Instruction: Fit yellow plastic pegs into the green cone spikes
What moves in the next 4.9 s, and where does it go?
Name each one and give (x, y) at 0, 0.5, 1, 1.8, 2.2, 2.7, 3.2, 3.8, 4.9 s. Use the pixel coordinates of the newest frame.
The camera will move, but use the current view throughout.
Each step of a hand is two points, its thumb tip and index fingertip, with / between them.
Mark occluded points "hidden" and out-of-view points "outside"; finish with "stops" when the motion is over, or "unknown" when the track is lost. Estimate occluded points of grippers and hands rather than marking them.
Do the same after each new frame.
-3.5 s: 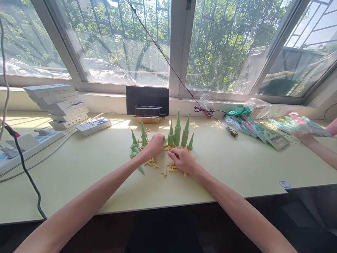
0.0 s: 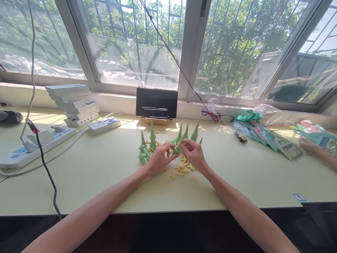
green cone spike: (184, 137) (185, 138) (195, 138) (182, 145) (179, 148) (173, 141) stops
left hand: (179, 155)/(177, 149) (177, 158)/(177, 150) (176, 156)/(176, 148) (174, 157)/(178, 147) (177, 161)/(180, 148) (173, 149)/(172, 143) stops
right hand: (179, 145)/(179, 147) (180, 145)/(182, 147) (195, 138)/(195, 142) (182, 145)/(184, 151) (181, 147)/(182, 151) (181, 146)/(180, 146) (163, 170)/(165, 169) (164, 168)/(167, 169) (166, 166)/(164, 167)

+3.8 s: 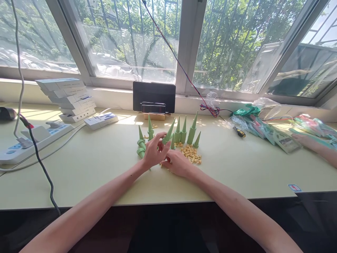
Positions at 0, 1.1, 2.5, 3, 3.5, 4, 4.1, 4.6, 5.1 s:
green cone spike: (168, 134) (169, 135) (168, 135) (171, 138) (173, 141) (170, 142) (171, 145) (178, 157) (175, 156)
yellow plastic peg: (163, 164) hidden (175, 142) (177, 141) (176, 143) (175, 146) (175, 146) (180, 153) (178, 154)
left hand: (169, 142)/(168, 137) (170, 143)/(168, 137) (169, 144)/(168, 139) (171, 147)/(170, 141) (174, 150)/(172, 144) (174, 153)/(169, 145) (175, 155)/(171, 146) (183, 169)/(177, 153) (179, 167)/(176, 156)
right hand: (163, 162)/(165, 163) (164, 160)/(162, 161) (177, 141)/(177, 143) (179, 141)/(181, 143) (179, 143)/(181, 146) (177, 148)/(179, 152) (178, 149)/(180, 154) (185, 159)/(179, 154) (184, 161)/(178, 155)

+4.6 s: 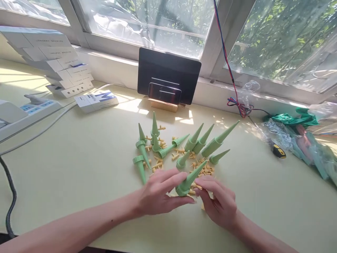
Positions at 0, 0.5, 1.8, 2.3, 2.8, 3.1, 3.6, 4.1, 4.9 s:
green cone spike: (190, 181) (187, 180) (185, 155) (186, 153) (177, 143) (179, 144) (177, 146) (179, 151) (183, 151)
yellow plastic peg: (197, 186) (194, 186) (192, 160) (191, 159) (185, 150) (186, 152) (184, 153) (185, 158) hidden
yellow plastic peg: (175, 195) (175, 195) (175, 195) (175, 195) (175, 195) (175, 195) (172, 179) (186, 164) (191, 164)
left hand: (195, 201)/(190, 178) (190, 198)/(189, 182) (187, 164)/(188, 158) (185, 163)/(188, 157) (179, 153)/(179, 148) (181, 155)/(180, 150) (179, 155)/(178, 152) (181, 159)/(181, 154) (184, 161)/(183, 157)
right hand: (200, 187)/(194, 183) (197, 189)/(192, 184) (197, 164)/(194, 166) (194, 164)/(191, 165) (196, 197)/(195, 203) (178, 205)/(176, 205) (172, 179)/(170, 180) (188, 166)/(186, 165) (191, 162)/(191, 172)

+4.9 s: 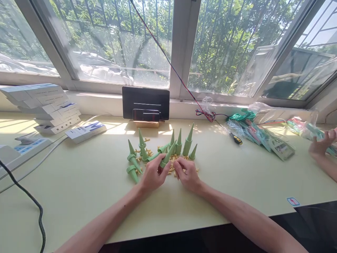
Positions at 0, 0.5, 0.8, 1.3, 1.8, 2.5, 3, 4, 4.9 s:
green cone spike: (167, 156) (168, 157) (168, 156) (169, 157) (169, 157) (171, 155) (173, 158) stops
left hand: (170, 163)/(169, 160) (170, 164)/(170, 158) (169, 164)/(170, 158) (170, 164)/(171, 158) (171, 165)/(171, 159) (168, 162)/(171, 152) (174, 171)/(177, 155) (174, 171)/(175, 156) (172, 173)/(177, 158)
right hand: (174, 162)/(176, 171) (175, 162)/(177, 171) (175, 162)/(175, 169) (176, 160)/(177, 170) (177, 160)/(177, 169) (174, 163)/(174, 170) (174, 163)/(178, 174) (174, 163)/(176, 174) (171, 169)/(171, 176)

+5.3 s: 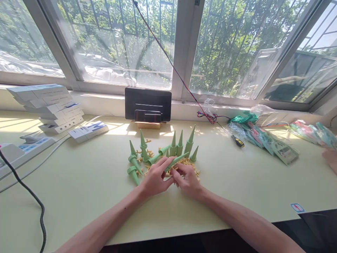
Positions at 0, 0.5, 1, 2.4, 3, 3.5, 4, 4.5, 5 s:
right hand: (172, 170)/(172, 179) (173, 166)/(176, 180) (171, 171)/(172, 181) (170, 170)/(175, 182) (172, 168)/(173, 182) (171, 170)/(176, 183) stops

